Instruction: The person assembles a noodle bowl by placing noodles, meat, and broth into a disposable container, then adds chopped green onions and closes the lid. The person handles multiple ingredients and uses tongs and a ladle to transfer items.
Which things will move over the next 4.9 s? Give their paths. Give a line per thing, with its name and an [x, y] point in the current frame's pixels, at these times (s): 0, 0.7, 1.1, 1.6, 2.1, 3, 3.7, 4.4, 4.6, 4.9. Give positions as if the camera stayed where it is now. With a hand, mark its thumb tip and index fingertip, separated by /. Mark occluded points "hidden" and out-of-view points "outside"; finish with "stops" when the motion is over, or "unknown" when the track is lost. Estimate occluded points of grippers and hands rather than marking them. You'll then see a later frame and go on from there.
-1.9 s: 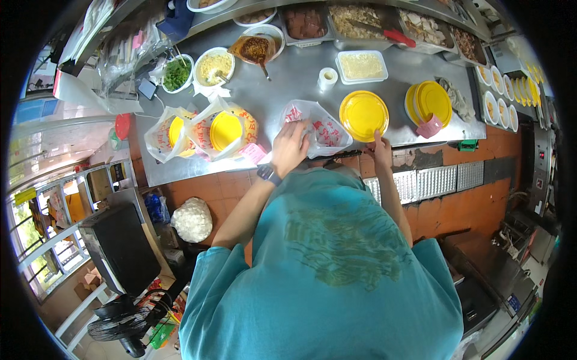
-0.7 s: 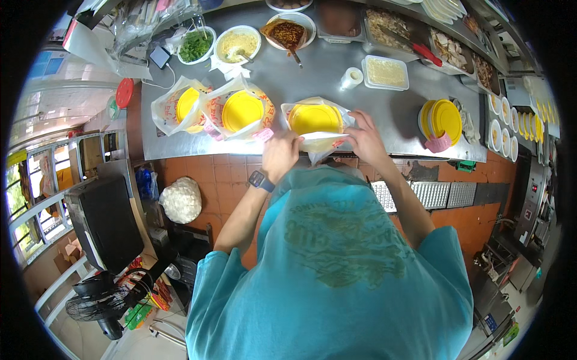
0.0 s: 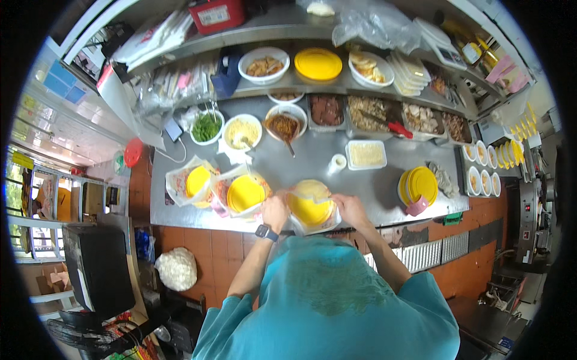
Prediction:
pink order slip: hidden [343, 8] [359, 248] [331, 233] stops
wrapped chopsticks and spoon packet: hidden hidden hidden hidden hidden hidden [268, 176] [307, 195] [309, 202] hidden
left hand: [288, 196]/[287, 192] [334, 222]/[327, 211] [332, 220]/[325, 223] [315, 203]/[305, 204] [318, 202]/[311, 202] [202, 86]/[197, 89] [252, 189]/[258, 191] [303, 213]/[297, 208] [298, 204]/[293, 204] [312, 196]/[317, 200]
right hand: [336, 200]/[331, 196] outside [356, 229]/[356, 237] [330, 240]/[328, 238] [334, 246]/[332, 245] [350, 230]/[350, 227] [331, 222]/[331, 201] [319, 199]/[327, 176] [343, 205]/[350, 199] [342, 208]/[336, 198]

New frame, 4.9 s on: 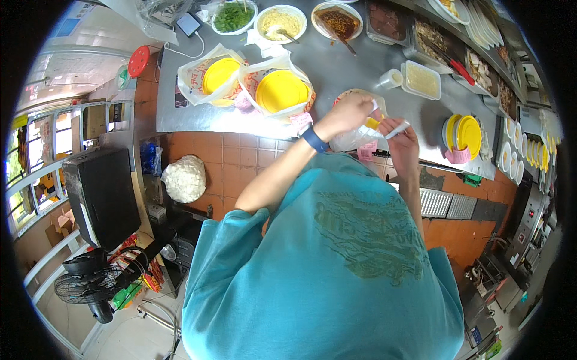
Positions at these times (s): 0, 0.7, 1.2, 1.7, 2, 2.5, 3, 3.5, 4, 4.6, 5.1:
pink order slip: [366, 151] [366, 151] [366, 151] [366, 151] [366, 151] [366, 151] [366, 151] [366, 151] [366, 151] [366, 151] [378, 156]
red seal sticker: hidden hidden hidden hidden hidden hidden hidden [416, 142] [384, 124] [377, 104] hidden
long white sticker backing sheet: hidden hidden hidden outside outside [150, 9] [133, 3] stops
left hand: [370, 108]/[372, 114] [357, 98]/[366, 93] [358, 83]/[355, 86] outside outside outside [94, 11]/[96, 9] [355, 135]/[355, 102] [378, 106]/[374, 103] [367, 104]/[372, 100] [368, 130]/[371, 122]
right hand: [396, 130]/[391, 117] [404, 121]/[394, 108] [386, 150]/[386, 145] [294, 2]/[308, 19] outside unknown

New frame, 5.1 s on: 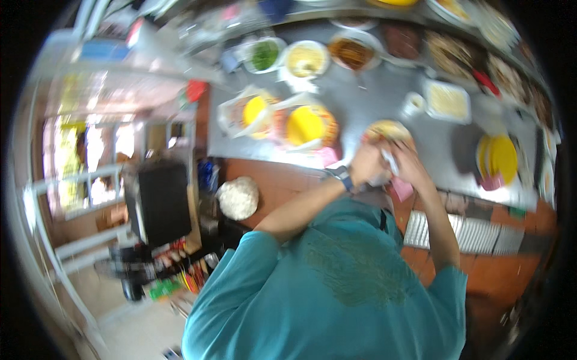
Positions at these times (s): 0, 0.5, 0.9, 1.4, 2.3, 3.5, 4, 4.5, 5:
takeaway bowl with yellow lid: [388, 147] [382, 187] [265, 169] [136, 185] hidden hidden hidden hidden hidden
white plastic bag with red print: [387, 151] [385, 183] [271, 160] [132, 186] [116, 175] hidden hidden hidden hidden
pink order slip: [401, 187] [376, 200] [274, 187] [138, 197] [104, 175] hidden hidden hidden hidden
left hand: [387, 161]/[390, 153] [330, 184]/[330, 180] [265, 183]/[268, 181] [232, 221]/[236, 219] [214, 194]/[219, 190] [248, 214]/[250, 213] [247, 219]/[251, 214] [301, 251]/[307, 247] [361, 242]/[367, 236]
right hand: [392, 159]/[386, 139] [389, 171]/[395, 154] [260, 149]/[263, 146] [121, 175]/[124, 177] [106, 175]/[108, 174] [233, 231]/[235, 230] [270, 231]/[269, 229] [329, 257]/[328, 256] [369, 247]/[370, 244]

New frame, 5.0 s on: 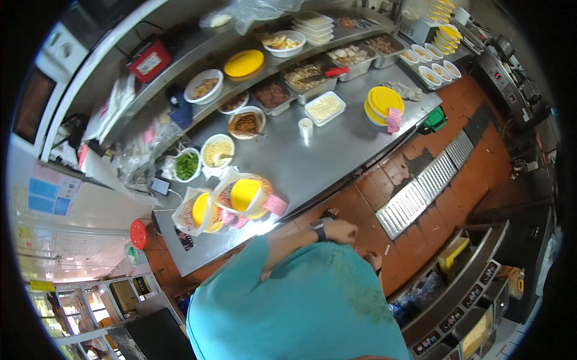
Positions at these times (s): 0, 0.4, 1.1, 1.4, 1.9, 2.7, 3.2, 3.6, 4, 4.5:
left hand: [354, 242]/[354, 235] [376, 189]/[375, 185] [341, 194]/[335, 192] [336, 203]/[333, 200] [313, 183]/[314, 182] [225, 200]/[209, 201] [227, 197]/[215, 195] [221, 197]/[212, 200] [207, 147]/[192, 139] [163, 46]/[118, 24]
right hand: [368, 253]/[366, 251] [392, 230]/[390, 228] [358, 181]/[362, 183] [340, 186]/[345, 189] [307, 165]/[312, 167] [265, 173]/[271, 171] [260, 177]/[262, 171] [240, 115]/[239, 111] unknown

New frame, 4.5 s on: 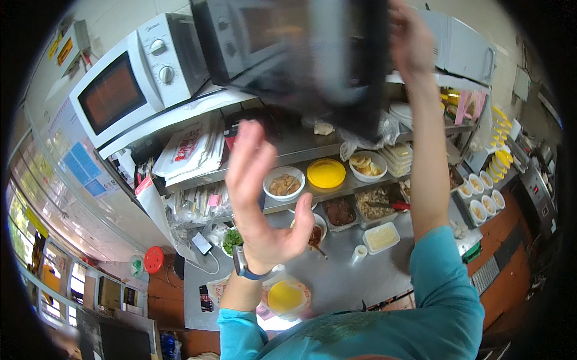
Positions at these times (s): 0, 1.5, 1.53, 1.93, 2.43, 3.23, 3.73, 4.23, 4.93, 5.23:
takeaway bowl with yellow lid: hidden [386, 270] [385, 274] [374, 285] [375, 283] [385, 273] stops
pink order slip: hidden [385, 294] [383, 296] [372, 302] [381, 300] [392, 292] [391, 297] [391, 287] stops
white plastic bag with red print: hidden hidden hidden hidden hidden [189, 151] [191, 152] [344, 294] [363, 304] [350, 306]
left hand: [299, 192]/[265, 147] [358, 262]/[369, 260] [359, 265]/[368, 263] [355, 278]/[355, 278] [375, 301]/[373, 298] [186, 132]/[179, 135] [186, 129]/[179, 134] [337, 298]/[336, 297] [351, 311]/[354, 310] [350, 303]/[352, 300]
right hand: [391, 6]/outside [412, 267]/[407, 265] [409, 271]/[405, 270] [390, 285]/[388, 286] [380, 267]/[382, 267] [399, 287]/[398, 286] [387, 309]/[388, 307] [349, 296]/[349, 294] [351, 317]/[350, 313] [354, 317]/[353, 305]

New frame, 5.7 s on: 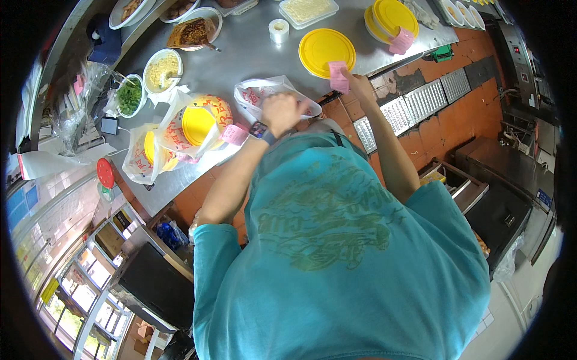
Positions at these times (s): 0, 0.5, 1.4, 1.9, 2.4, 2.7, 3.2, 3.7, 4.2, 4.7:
takeaway bowl with yellow lid: [326, 53] [326, 53] [326, 53] [328, 53] [334, 56] [292, 79] [266, 85] [269, 81] [270, 82] [261, 85]
pink order slip: [339, 76] [332, 73] [309, 86] [291, 97] stops
white plastic bag with red print: [273, 99] [264, 89] [280, 90] [279, 84] [276, 86] [265, 83] [273, 113] [275, 96] [275, 96] [268, 91]
left hand: [301, 105]/[290, 103] [290, 86]/[284, 91] [260, 99]/[257, 89] [276, 99]/[274, 82] [265, 113]/[265, 102] [277, 114]/[275, 111] [266, 115]/[263, 116] [246, 80]/[233, 77] [240, 80]/[234, 77] [222, 100]/[224, 96]
right hand: [343, 69]/[349, 78] [325, 66]/[329, 73] [293, 80]/[298, 75] [343, 71]/[340, 78] [362, 72]/[355, 65] [330, 83]/[322, 80] [292, 118]/[283, 109] [300, 57]/[303, 45] [285, 53]/[287, 53] [293, 63]/[291, 62]

